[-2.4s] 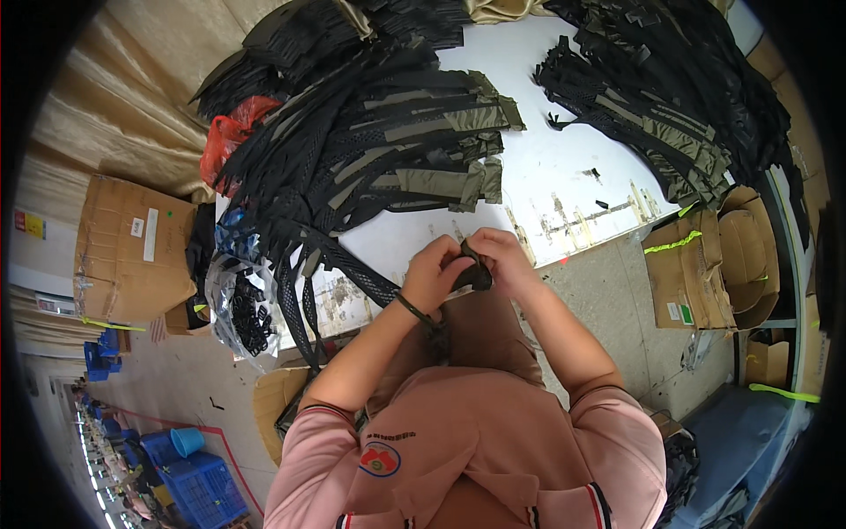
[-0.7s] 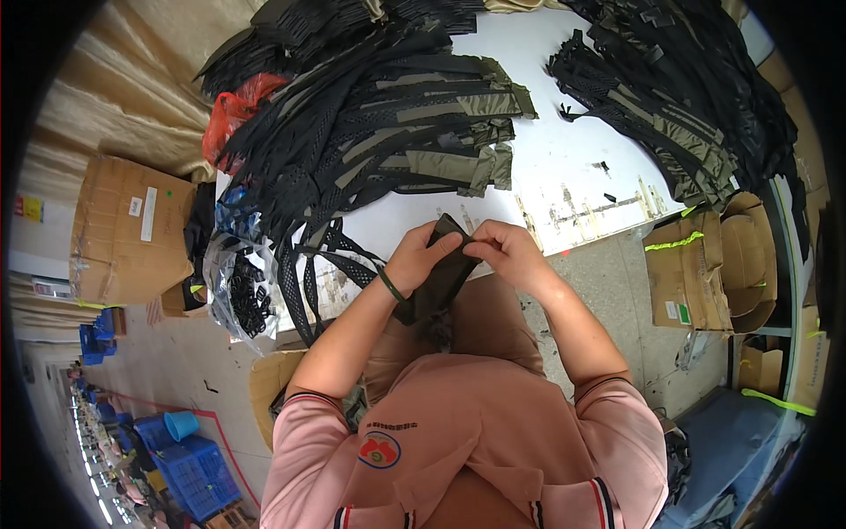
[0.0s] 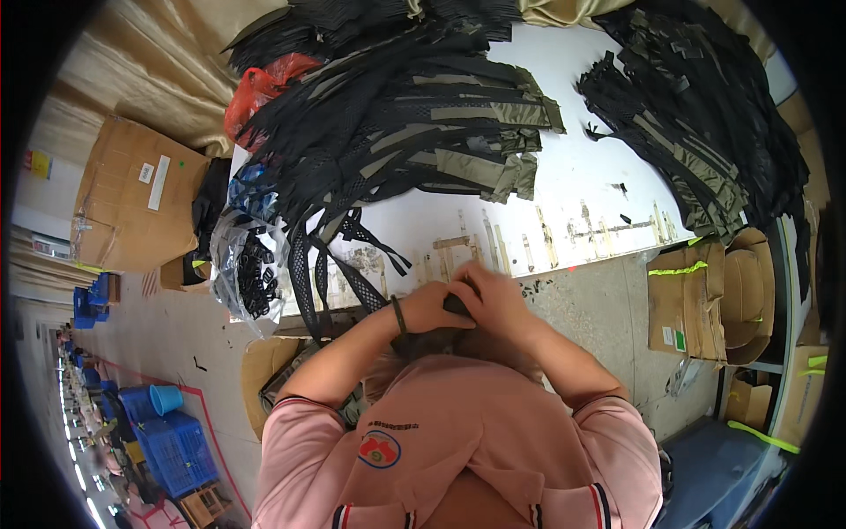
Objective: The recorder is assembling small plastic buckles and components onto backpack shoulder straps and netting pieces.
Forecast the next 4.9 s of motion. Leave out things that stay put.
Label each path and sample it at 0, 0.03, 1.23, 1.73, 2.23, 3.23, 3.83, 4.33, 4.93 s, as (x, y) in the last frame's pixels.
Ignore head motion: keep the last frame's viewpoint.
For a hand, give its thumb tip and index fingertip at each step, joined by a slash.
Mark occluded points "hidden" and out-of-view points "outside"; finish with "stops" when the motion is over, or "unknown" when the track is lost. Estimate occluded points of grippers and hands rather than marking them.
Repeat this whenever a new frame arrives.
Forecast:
olive and black mesh strap: (447, 315) (447, 314) (445, 350) stops
pile of olive and black mesh straps: (397, 132) (397, 132) (397, 132) (387, 142) (384, 144) (399, 128) (389, 138) (383, 137) (391, 156)
left hand: (466, 330)/(465, 309) (469, 328)/(467, 307) (320, 264)/(294, 251) (344, 255)/(349, 252) (282, 288)/(289, 255) (364, 212)/(370, 182) (428, 243)/(411, 205) (412, 235)/(402, 198) (270, 277)/(256, 279)
right hand: (469, 277)/(473, 275) (461, 288)/(465, 284) (395, 263)/(401, 245) (353, 322)/(354, 310) (415, 218)/(412, 171) (565, 205)/(562, 204) (402, 76)/(413, 56) (429, 126)/(439, 88) (460, 263)/(463, 221)

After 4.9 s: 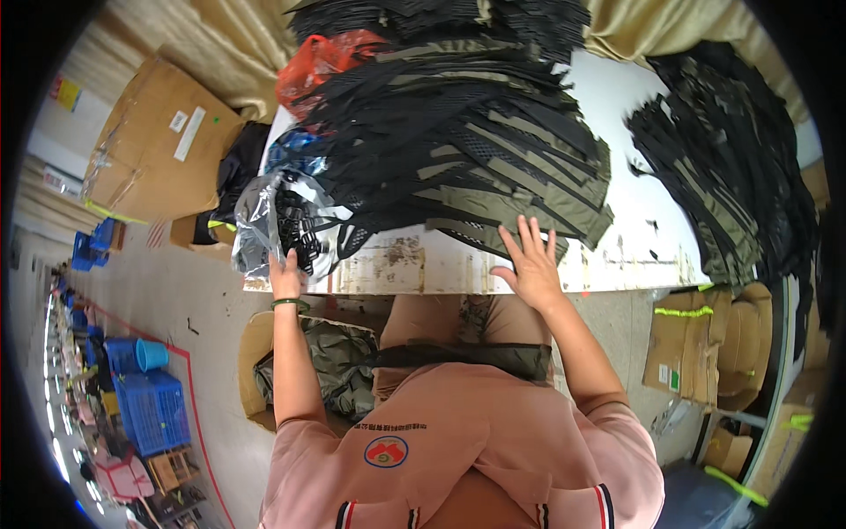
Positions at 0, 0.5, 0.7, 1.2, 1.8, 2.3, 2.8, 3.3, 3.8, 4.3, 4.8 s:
olive and black mesh strap: hidden (498, 242) (522, 258) (542, 271) (545, 282) (545, 277) (549, 270) (521, 308) (493, 344) (531, 355) (531, 355)
olive and black mesh strap: hidden hidden hidden hidden hidden hidden hidden (516, 271) (505, 268) (538, 284) (546, 281)
pile of olive and black mesh straps: (456, 152) (470, 133) stops
left hand: (296, 250)/(278, 251) (462, 235)/(468, 219) (506, 227)/(515, 214) (534, 254)/(527, 245) (527, 268)/(522, 262) (525, 249)/(536, 244) (538, 246)/(532, 243) (435, 317)/(432, 301) (438, 360)/(430, 348) (543, 278)/(543, 270) (546, 282)/(538, 279)
right hand: (498, 270)/(508, 229) (520, 216)/(531, 214) (526, 254)/(537, 248) (547, 252)/(558, 238) (542, 254)/(535, 256) (534, 270)/(530, 265) (544, 249)/(552, 250) (587, 314)/(592, 318) (554, 259)/(570, 251) (563, 278)/(567, 267) (559, 253)/(560, 260)

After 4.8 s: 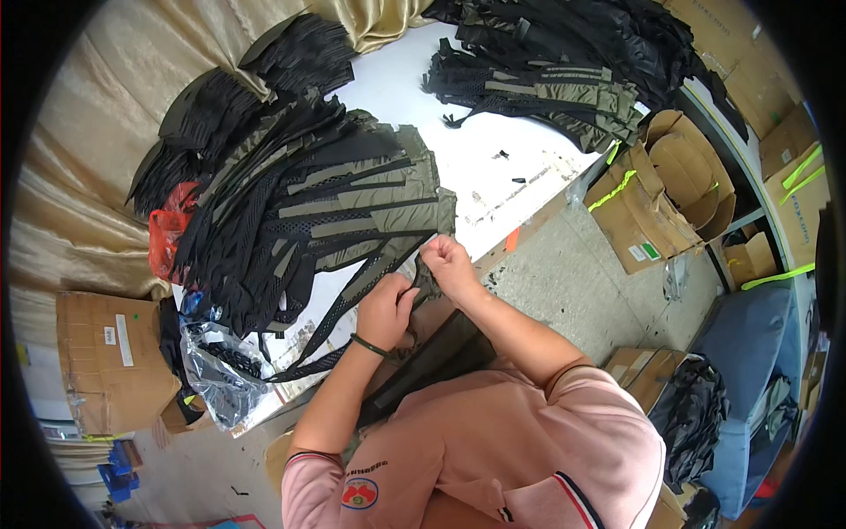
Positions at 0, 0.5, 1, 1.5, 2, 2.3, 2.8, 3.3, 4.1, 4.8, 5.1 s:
olive and black mesh strap: (418, 288) (387, 320) (390, 327) (398, 335) (420, 364) (420, 350) stops
olive and black mesh strap: hidden hidden hidden hidden (393, 224) (395, 220) (406, 231) (417, 276) (406, 301) (406, 309) (405, 310)
left hand: (417, 291)/(408, 293) (389, 286)/(400, 279) (405, 289)/(408, 296) (420, 301)/(415, 313) (391, 412)/(380, 411) (402, 364)/(390, 358) (418, 234)/(418, 211) (432, 248)/(422, 253) (420, 274)/(420, 271) (424, 281)/(422, 273) (422, 270)/(424, 271)
right hand: (422, 254)/(427, 259) (425, 303)/(415, 304) (415, 296)/(419, 285) (409, 269)/(409, 262) (478, 295)/(492, 290) (450, 200)/(465, 197) (447, 223)/(453, 220) (445, 249)/(445, 228) (443, 255)/(436, 258) (443, 264)/(450, 262) (430, 280)/(433, 254)

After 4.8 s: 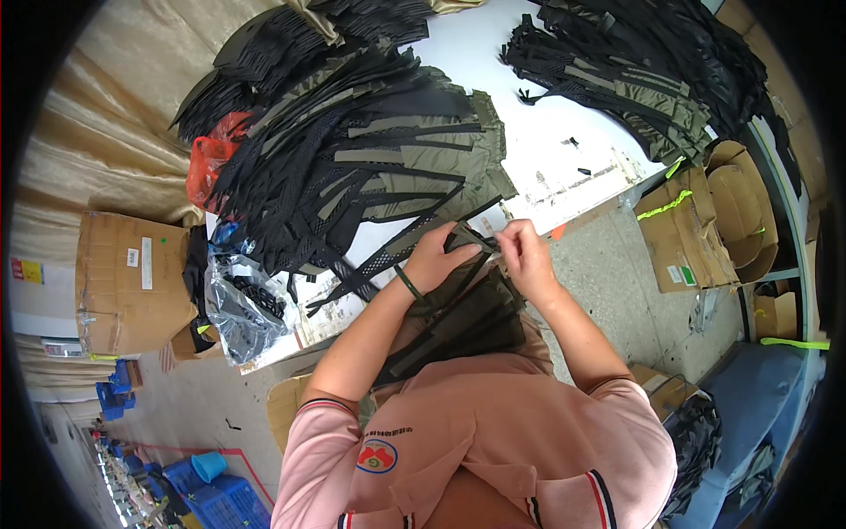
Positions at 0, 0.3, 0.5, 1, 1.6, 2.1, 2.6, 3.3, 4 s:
olive and black mesh strap: (455, 274) (453, 275) (446, 273) (451, 291) (461, 312) stops
olive and black mesh strap: (423, 229) (423, 229) (423, 229) (423, 229) (423, 229) (452, 247) (482, 256) (459, 260) (455, 272)
left hand: (477, 249)/(476, 240) (477, 237)/(478, 239) (465, 232)/(469, 236) (479, 278)/(485, 260) (450, 329)/(434, 320) (475, 228)/(472, 212) (493, 249)/(477, 251) (466, 231)/(473, 221) (471, 229)/(473, 248)
right hand: (500, 236)/(508, 235) (483, 250)/(491, 224) (550, 196)/(554, 190) (488, 243)/(497, 244) (512, 225)/(527, 222) (500, 232)/(508, 229) (503, 208)/(510, 216) (491, 258)/(483, 245) (508, 217)/(515, 214)

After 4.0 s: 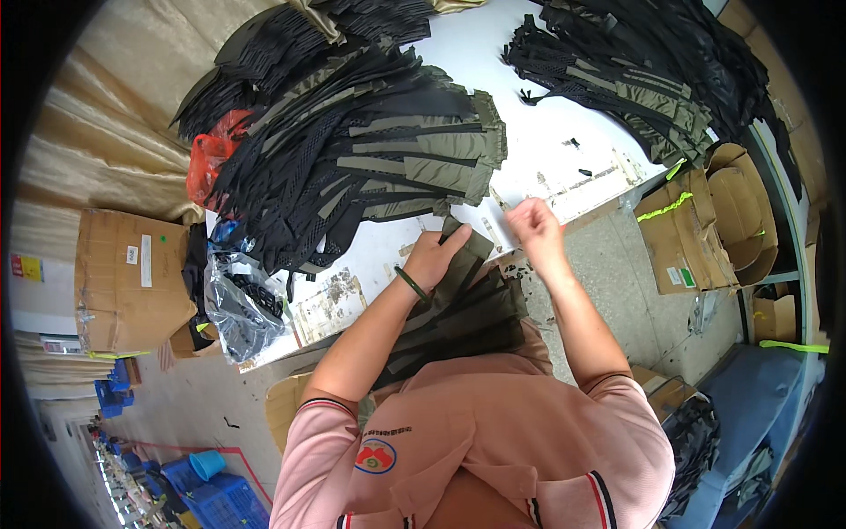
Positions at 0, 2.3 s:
olive and black mesh strap: (403, 208) (457, 275)
left hand: (469, 230)/(472, 249) (462, 256)/(461, 250)
right hand: (507, 218)/(513, 216) (487, 233)/(481, 238)

